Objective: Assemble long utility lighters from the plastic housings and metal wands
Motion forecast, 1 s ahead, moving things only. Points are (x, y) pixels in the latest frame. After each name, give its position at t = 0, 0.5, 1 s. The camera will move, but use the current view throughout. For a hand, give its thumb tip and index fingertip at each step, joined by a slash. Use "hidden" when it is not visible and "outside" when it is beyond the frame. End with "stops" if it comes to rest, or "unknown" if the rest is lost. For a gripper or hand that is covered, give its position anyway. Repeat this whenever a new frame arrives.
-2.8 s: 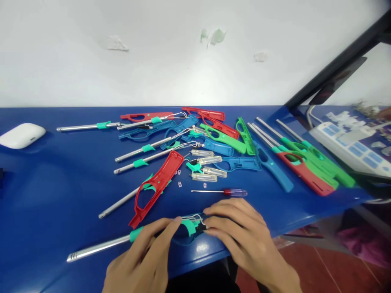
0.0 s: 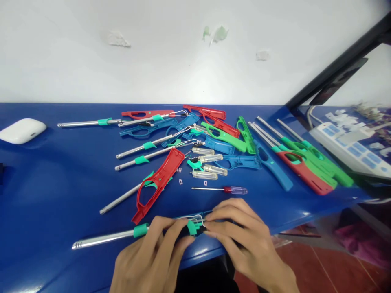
left hand: (180, 241)/(187, 231) (179, 240)/(191, 223) (178, 239)/(190, 222)

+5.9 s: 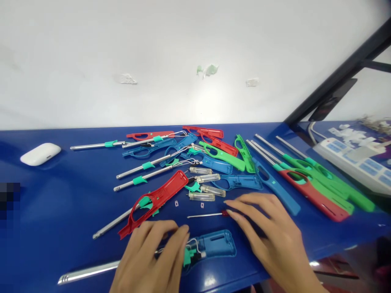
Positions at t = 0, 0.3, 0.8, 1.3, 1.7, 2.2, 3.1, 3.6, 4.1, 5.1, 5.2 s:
blue lighter housing with metal wand: (188, 248) (176, 254) (176, 254) (176, 254) (176, 254) (176, 254) (176, 254) (176, 254) (189, 246) stops
clear fuel canister: (202, 197) (200, 197) (210, 199) (184, 225) (167, 243) (171, 252) (155, 288) (262, 247) (217, 238) (211, 249) (211, 241)
small white plastic clip: (177, 203) (173, 207) (165, 214) (154, 223) (151, 246) (147, 267) outside (262, 241) (203, 239) (195, 259) (196, 250)
left hand: (173, 240)/(187, 226) (168, 208)/(177, 203) (170, 209)/(178, 207) (147, 229)/(160, 222) (147, 242)/(151, 247) (148, 252)/(133, 271) outside (161, 257)/(167, 248) (180, 256)/(194, 249) (184, 253)/(200, 241) (184, 250)/(198, 240)
right hand: (233, 210)/(224, 202) (203, 199)/(201, 195) (215, 204)/(207, 190) (184, 226)/(177, 224) (181, 239)/(162, 235) (189, 239)/(162, 240) (196, 268)/(157, 270) (226, 243)/(230, 249) (214, 234)/(204, 242) (206, 243)/(195, 257) (205, 237)/(196, 250)

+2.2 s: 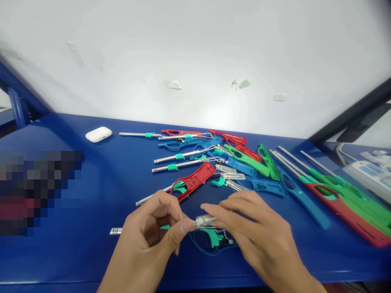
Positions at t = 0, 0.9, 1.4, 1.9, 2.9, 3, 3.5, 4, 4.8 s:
blue lighter housing with metal wand: (199, 239) (199, 239) (199, 239) (212, 234) (212, 234) (211, 233) (206, 232) (206, 241) (206, 237)
clear fuel canister: (210, 221) (200, 242) (301, 224) (244, 227) (240, 233) (240, 226) (248, 225) (253, 222) (247, 226)
small white plastic clip: (195, 223) (188, 249) (302, 218) (230, 226) (225, 238) (226, 231) (231, 227) hidden hidden
left hand: (195, 212)/(179, 227) (198, 239)/(147, 250) (198, 225)/(204, 219) (208, 235)/(221, 232) (213, 232)/(228, 226) (212, 231)/(226, 224) (212, 229)/(222, 220) (207, 225)/(217, 224) (209, 225)/(217, 222)
right hand: (224, 216)/(203, 209) (233, 238)/(198, 232) (265, 216)/(267, 227) (240, 224)/(230, 229) (235, 227)/(225, 237) (235, 222)/(225, 232) (237, 221)/(227, 230) (238, 227)/(237, 231) (232, 231)/(227, 230)

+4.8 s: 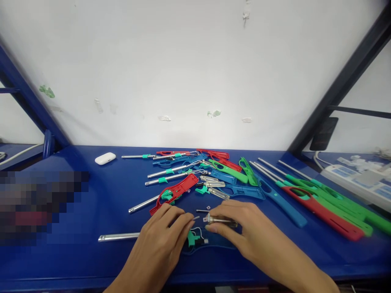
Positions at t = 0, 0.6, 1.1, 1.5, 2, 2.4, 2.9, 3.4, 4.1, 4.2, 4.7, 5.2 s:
clear fuel canister: (219, 220) (215, 223) (214, 222) (214, 223) (214, 224) (213, 225) (213, 224) (211, 224) (217, 230) (217, 230) (216, 234) (216, 235)
left hand: (189, 224)/(196, 221) (192, 229)/(199, 231) (193, 229)/(199, 234) (194, 228)/(198, 235) (191, 229)/(198, 234) (190, 229)/(198, 233) (190, 230)/(199, 228) (190, 227)/(198, 227) (180, 238)/(193, 226) (180, 238)/(192, 227) (179, 240)/(193, 230) (172, 250)/(205, 231)
right hand: (206, 224)/(204, 227) (202, 227)/(200, 231) (201, 229)/(199, 231) (201, 229)/(199, 233) (201, 229)/(199, 235) (200, 230)/(201, 238) (199, 228)/(201, 237) (201, 225)/(200, 235) (211, 232)/(206, 232) (212, 233)/(206, 232) (217, 236)/(205, 231) (218, 236)/(205, 230)

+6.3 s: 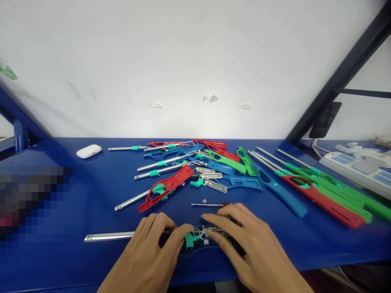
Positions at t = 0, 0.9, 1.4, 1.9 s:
left hand: (163, 243)/(191, 227) (168, 245)/(186, 230) (170, 239)/(186, 226) (157, 202)/(156, 189)
right hand: (213, 232)/(200, 219) (212, 230)/(201, 228) (235, 205)/(227, 201) (231, 208)/(223, 207)

